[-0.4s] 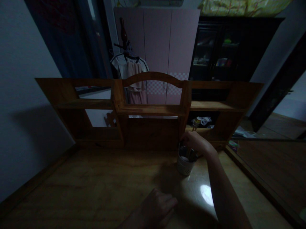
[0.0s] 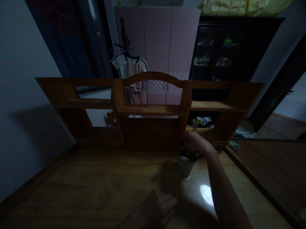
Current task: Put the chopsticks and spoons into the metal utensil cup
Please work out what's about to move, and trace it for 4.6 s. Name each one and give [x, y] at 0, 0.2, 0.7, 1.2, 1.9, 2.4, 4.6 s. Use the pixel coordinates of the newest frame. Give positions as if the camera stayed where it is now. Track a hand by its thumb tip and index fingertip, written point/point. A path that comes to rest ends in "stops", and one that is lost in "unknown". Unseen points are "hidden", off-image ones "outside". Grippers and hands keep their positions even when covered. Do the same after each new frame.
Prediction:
left hand: [172, 209]/[173, 209] [171, 210]/[173, 209] [171, 209]/[172, 209] [171, 209]/[173, 209] [171, 208]/[173, 209] [171, 209]/[173, 208] [167, 201]/[171, 200]
right hand: [189, 142]/[183, 141] [189, 142]/[183, 141] [189, 142]/[183, 141] [189, 142]/[183, 142] [188, 144]/[185, 144] [188, 143]/[184, 144] [197, 192]/[195, 200]

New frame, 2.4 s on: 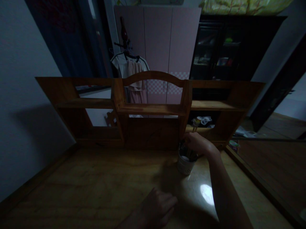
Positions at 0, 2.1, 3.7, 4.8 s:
perforated metal utensil cup: [186, 163] [186, 163] [186, 163] [177, 170]
left hand: [171, 209]/[174, 208] [167, 200]/[172, 200] [160, 178]/[163, 178] [166, 177]/[160, 164]
right hand: [189, 143]/[185, 143] [198, 193]/[196, 200] unknown

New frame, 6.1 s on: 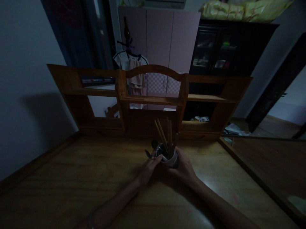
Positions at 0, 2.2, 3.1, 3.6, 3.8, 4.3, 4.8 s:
perforated metal utensil cup: [169, 156] [169, 157] [169, 156] [165, 157] [162, 158] [166, 153] [173, 148]
bunch of wooden chopsticks and spoons: [165, 142] [152, 145] [149, 144] [143, 152] [141, 155] stops
left hand: [161, 155]/[164, 149] [156, 150]/[161, 145] [155, 149]/[158, 142] [153, 148]/[156, 148] [152, 148]/[155, 148] [152, 148]/[154, 150] [148, 147]/[154, 145]
right hand: [168, 168]/[172, 146] [167, 166]/[171, 145] [167, 165]/[172, 144] [167, 165]/[167, 145] [169, 166]/[164, 149] [176, 159]/[166, 148] [181, 153]/[173, 143]

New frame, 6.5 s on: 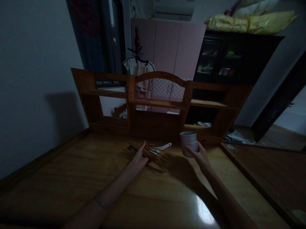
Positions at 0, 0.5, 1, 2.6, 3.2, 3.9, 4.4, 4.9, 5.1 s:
perforated metal utensil cup: [189, 144] [184, 149] [184, 148] [154, 178] [171, 159] [173, 153] [172, 153] stops
bunch of wooden chopsticks and spoons: hidden [151, 153] [151, 153] hidden [147, 158] [147, 161] stops
right hand: [188, 147]/[191, 140] [189, 147]/[178, 145] [189, 147]/[180, 143] [160, 204]/[155, 161] [171, 163]/[170, 150] [176, 150]/[169, 150] [175, 151]/[168, 152] stops

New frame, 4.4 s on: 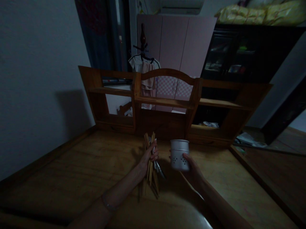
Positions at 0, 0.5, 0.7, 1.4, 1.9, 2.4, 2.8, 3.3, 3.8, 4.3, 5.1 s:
perforated metal utensil cup: [180, 155] [179, 156] [178, 157] [177, 158] [177, 158] [177, 158] [177, 158] [176, 159] [176, 159] [175, 159] [174, 161]
left hand: [156, 142]/[156, 147] [145, 138]/[156, 146] [143, 139]/[156, 147] [146, 139]/[156, 147] [159, 145]/[156, 149] [157, 147]/[156, 148] [157, 152]/[157, 148] [156, 154]/[157, 146] [158, 152]/[156, 142] [156, 147]/[155, 143] [156, 143]/[157, 144]
right hand: [183, 153]/[175, 153] [182, 154]/[174, 154] [181, 155]/[173, 155] [181, 156]/[174, 155] [181, 156]/[174, 155] [180, 156]/[173, 156] [181, 156]/[174, 156] [179, 157]/[173, 155] [179, 157]/[173, 156] stops

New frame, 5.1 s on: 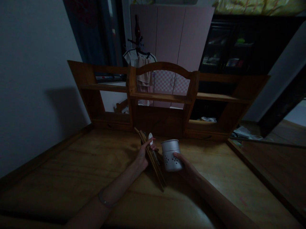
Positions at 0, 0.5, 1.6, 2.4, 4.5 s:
perforated metal utensil cup: [172, 156] [171, 158] [176, 151] stops
bunch of wooden chopsticks and spoons: [151, 155] [150, 157] [150, 159] stops
left hand: [153, 139]/[154, 140] [150, 137]/[153, 141] [150, 138]/[152, 142] [156, 142]/[156, 145] [146, 137]/[155, 143]
right hand: [174, 153]/[168, 152] [174, 155]/[167, 153] [178, 150]/[173, 147] [181, 146]/[173, 147] [182, 146]/[171, 149]

